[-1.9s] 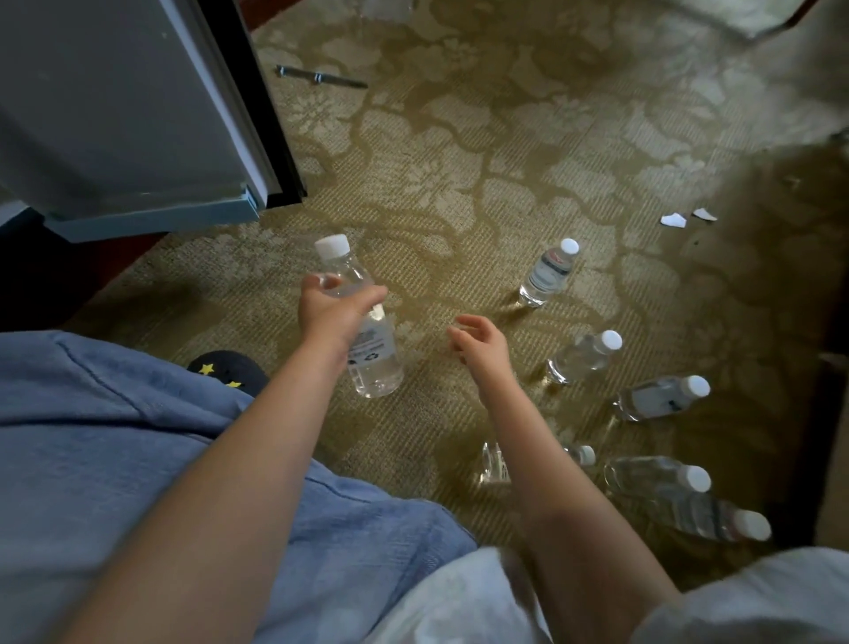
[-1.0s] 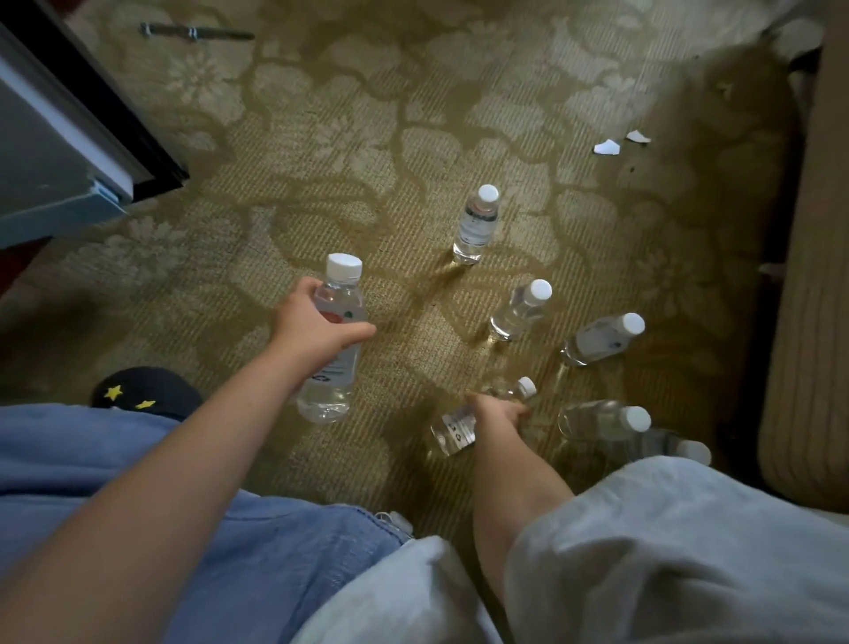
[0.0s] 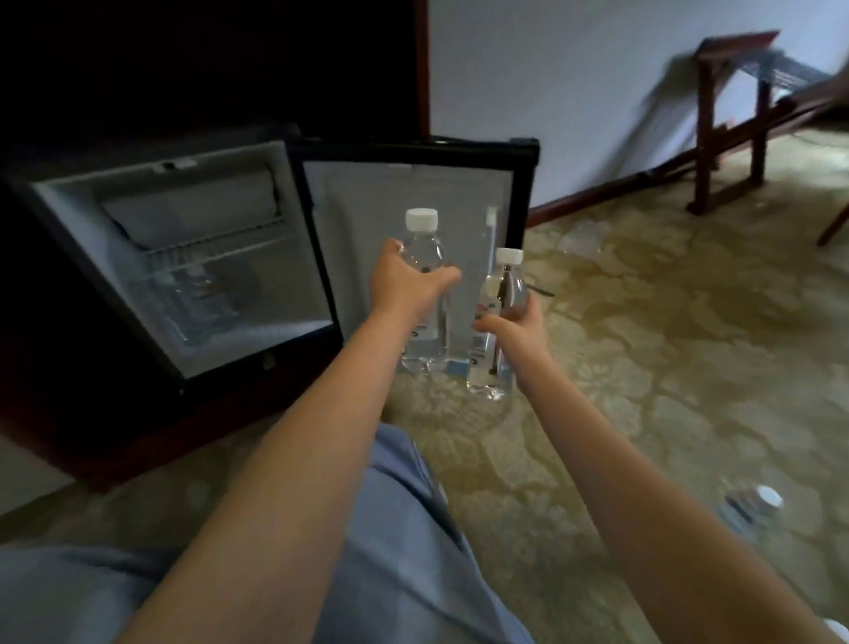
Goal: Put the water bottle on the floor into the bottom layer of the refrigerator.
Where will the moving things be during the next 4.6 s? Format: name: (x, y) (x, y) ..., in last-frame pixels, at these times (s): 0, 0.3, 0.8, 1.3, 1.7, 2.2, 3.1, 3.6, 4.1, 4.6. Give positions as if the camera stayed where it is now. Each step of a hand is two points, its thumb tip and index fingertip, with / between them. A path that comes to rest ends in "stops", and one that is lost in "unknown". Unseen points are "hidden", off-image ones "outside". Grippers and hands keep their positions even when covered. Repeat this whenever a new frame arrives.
clear water bottle with white cap: (423, 295) (257, 269) (141, 315) (175, 317) (181, 322) (179, 325) (183, 322) (182, 322) (186, 319) (226, 310)
clear water bottle with white cap: (497, 325) (327, 273) (200, 262) (222, 290) (215, 299) (223, 302) (235, 273) (231, 275) (192, 272) (192, 272)
left hand: (456, 268)/(423, 253) (292, 232)/(243, 223) (166, 285)/(126, 289) (197, 297)/(164, 295) (205, 308)/(174, 307) (201, 310)/(170, 309) (205, 310)/(176, 309) (205, 308)/(175, 307) (209, 302)/(189, 304) (211, 304)/(219, 309)
right hand: (473, 325)/(501, 292) (337, 279)/(360, 243) (216, 275)/(238, 237) (238, 309)/(250, 275) (227, 317)/(237, 288) (236, 335)/(263, 315) (242, 296)/(254, 283) (247, 301)/(255, 284) (203, 358)/(210, 326) (231, 337)/(247, 319)

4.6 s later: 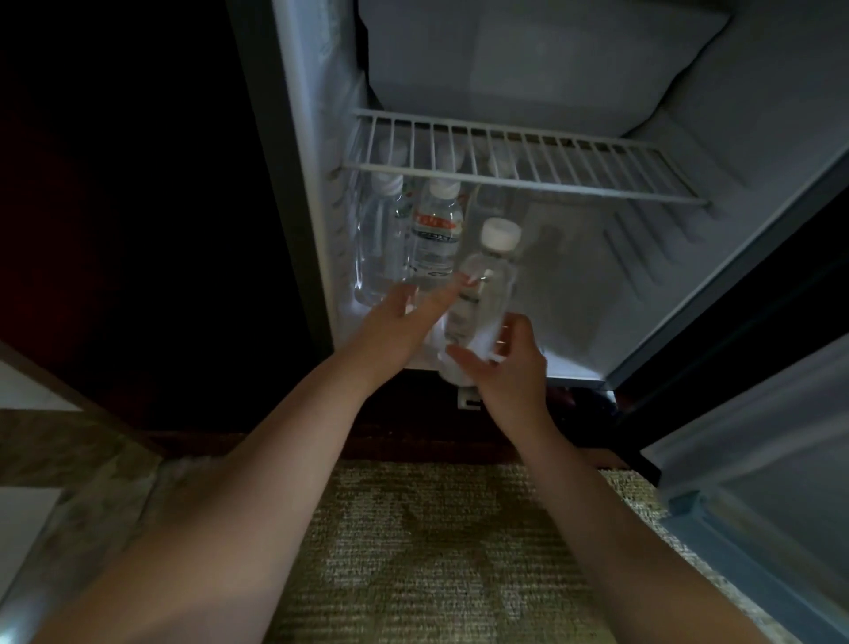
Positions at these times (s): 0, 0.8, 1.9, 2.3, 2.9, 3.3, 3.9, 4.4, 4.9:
clear water bottle with white cap: (476, 305) (492, 242) (496, 255) stops
left hand: (458, 282)/(455, 287) (426, 321)/(408, 332) (531, 309)/(487, 347) outside/(836, 463) unknown
right hand: (446, 346)/(482, 319) (463, 278)/(499, 261) (580, 343)/(584, 325) outside unknown

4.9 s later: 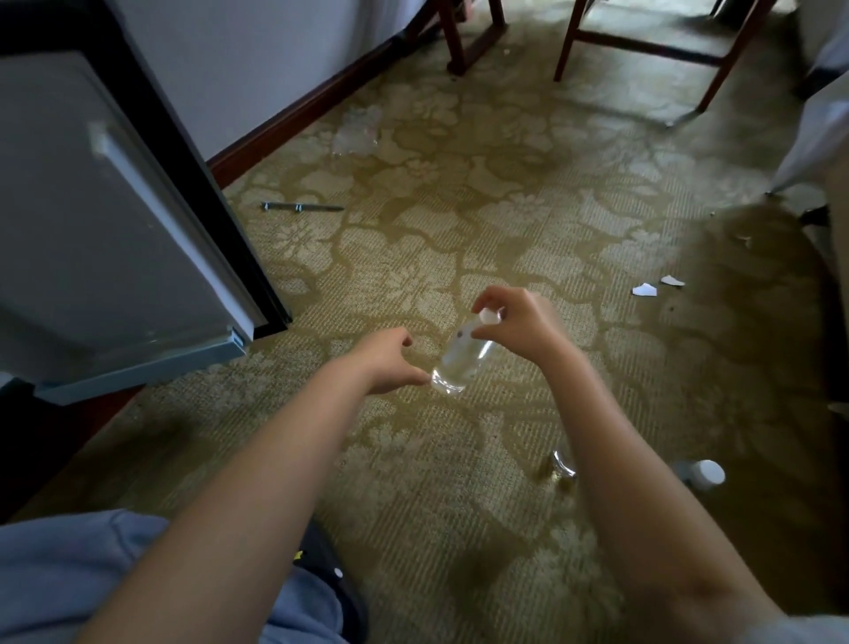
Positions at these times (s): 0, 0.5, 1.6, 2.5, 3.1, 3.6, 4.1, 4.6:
clear water bottle with white cap: (463, 353) (398, 380) (460, 409) (415, 392) (183, 298) outside outside outside
clear water bottle with white cap: (570, 461) (570, 461) (580, 448) (526, 398) (344, 306) outside outside outside
left hand: (434, 378)/(414, 338) (425, 417)/(418, 368) (485, 452)/(469, 394) (441, 429)/(419, 372) (245, 323)/(178, 263) outside outside outside
right hand: (471, 330)/(473, 311) (383, 339)/(386, 298) (589, 448)/(606, 438) (532, 363)/(541, 367) (334, 214)/(340, 226) outside outside outside

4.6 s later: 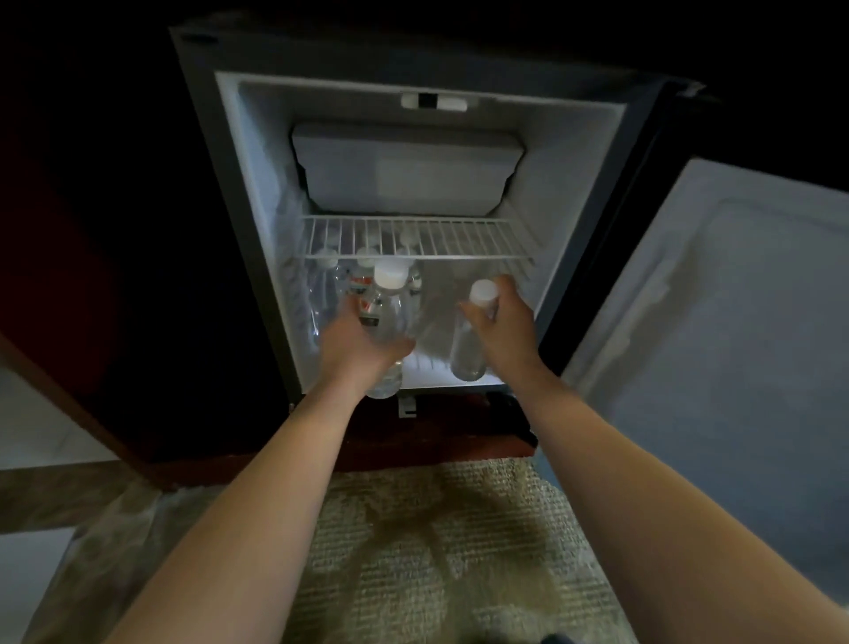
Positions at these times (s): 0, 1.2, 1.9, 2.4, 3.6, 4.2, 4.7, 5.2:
clear water bottle with white cap: (385, 329) (380, 343) (379, 339) (386, 323) (445, 299) (439, 295) stops
clear water bottle with white cap: (474, 332) (445, 300) (437, 277) (432, 264) (432, 264) hidden hidden hidden
left hand: (415, 341)/(371, 298) (403, 353)/(372, 321) (401, 353)/(376, 323) (412, 337)/(385, 308) (401, 380)/(383, 376) (397, 376)/(380, 362) (427, 345)/(407, 333) (607, 414)/(571, 398)
right hand: (457, 300)/(478, 294) (427, 325)/(456, 313) (442, 298)/(457, 266) (430, 349)/(432, 326) (423, 327)/(448, 312) (417, 325)/(449, 314) (463, 352)/(474, 365) (686, 404)/(684, 425)

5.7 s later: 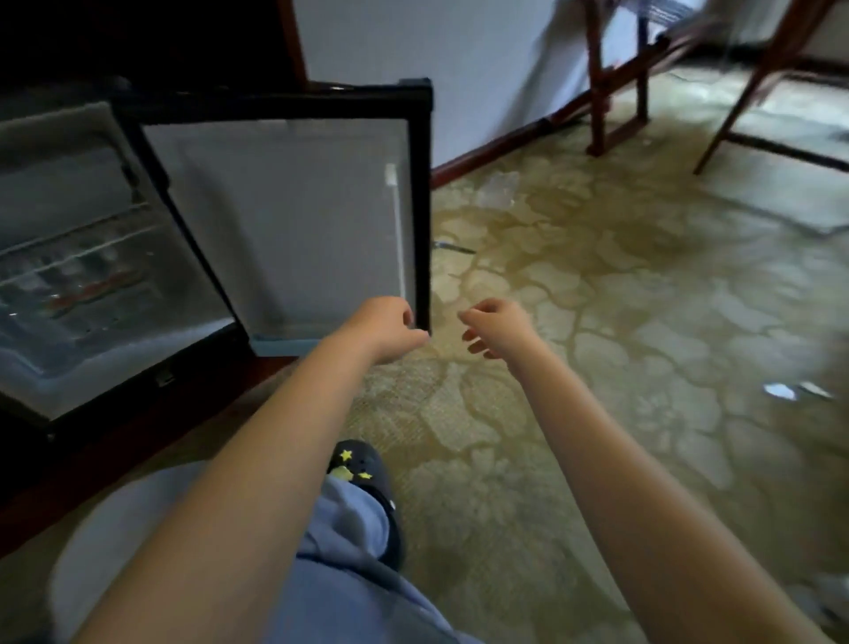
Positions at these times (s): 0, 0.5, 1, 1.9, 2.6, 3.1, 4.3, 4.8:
clear water bottle with white cap: hidden outside outside (765, 585) (694, 507) (689, 518) (432, 252) outside
clear water bottle with white cap: hidden (829, 603) (829, 603) (829, 603) (829, 603) (821, 593) (532, 250) (133, 239)
left hand: (430, 330)/(412, 326) (624, 453)/(597, 439) (724, 549)/(689, 516) (718, 572)/(684, 509) (697, 545)/(677, 489) (693, 559)/(671, 502) (469, 261)/(412, 228) (25, 247)/outside
right hand: (459, 312)/(461, 320) (654, 456)/(652, 463) outside (795, 546)/(797, 536) (842, 536)/(829, 522) (806, 567)/(829, 555) (533, 176)/(562, 170) (84, 164)/(137, 137)

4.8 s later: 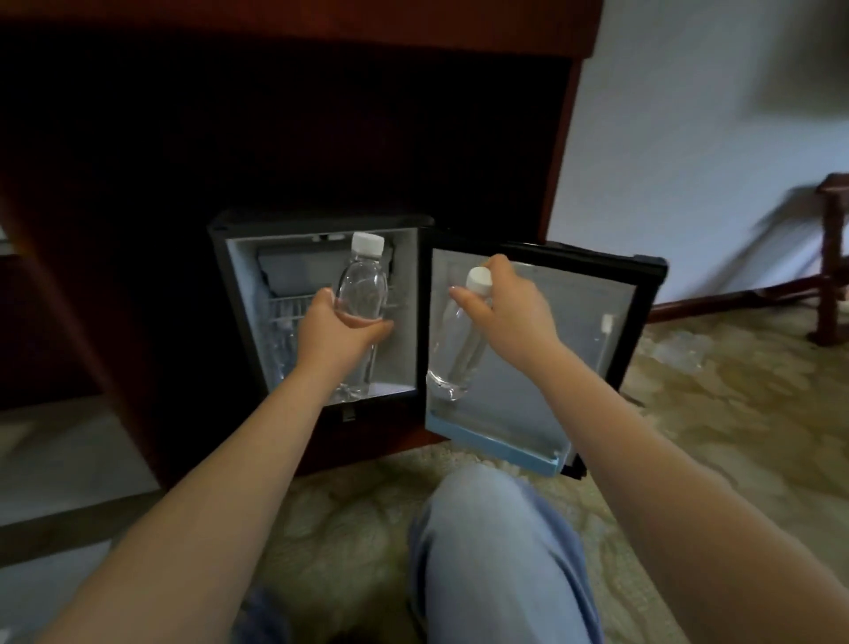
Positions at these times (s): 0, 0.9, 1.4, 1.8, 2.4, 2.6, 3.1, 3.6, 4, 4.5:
clear water bottle with white cap: (357, 319) (318, 354) (320, 362) (325, 368) (326, 372) (324, 374) (325, 374) (324, 364) (346, 361) (388, 348)
clear water bottle with white cap: (459, 336) (370, 344) (370, 344) (373, 343) (380, 334) (382, 328) (376, 324) (355, 318) stops
left hand: (393, 320)/(352, 300) (338, 351)/(311, 344) (337, 359)/(312, 355) (342, 368)/(317, 361) (342, 373)/(322, 366) (340, 375)/(319, 368) (342, 375)/(320, 367) (340, 352)/(326, 359) (348, 349)/(344, 353) (348, 389)/(340, 399)
right hand: (452, 287)/(477, 275) (372, 326)/(385, 319) (374, 331)/(383, 325) (372, 343)/(388, 331) (378, 354)/(398, 346) (375, 346)/(393, 339) (379, 350)/(386, 348) (334, 403)/(336, 378) (342, 390)/(356, 370) (377, 370)/(394, 355)

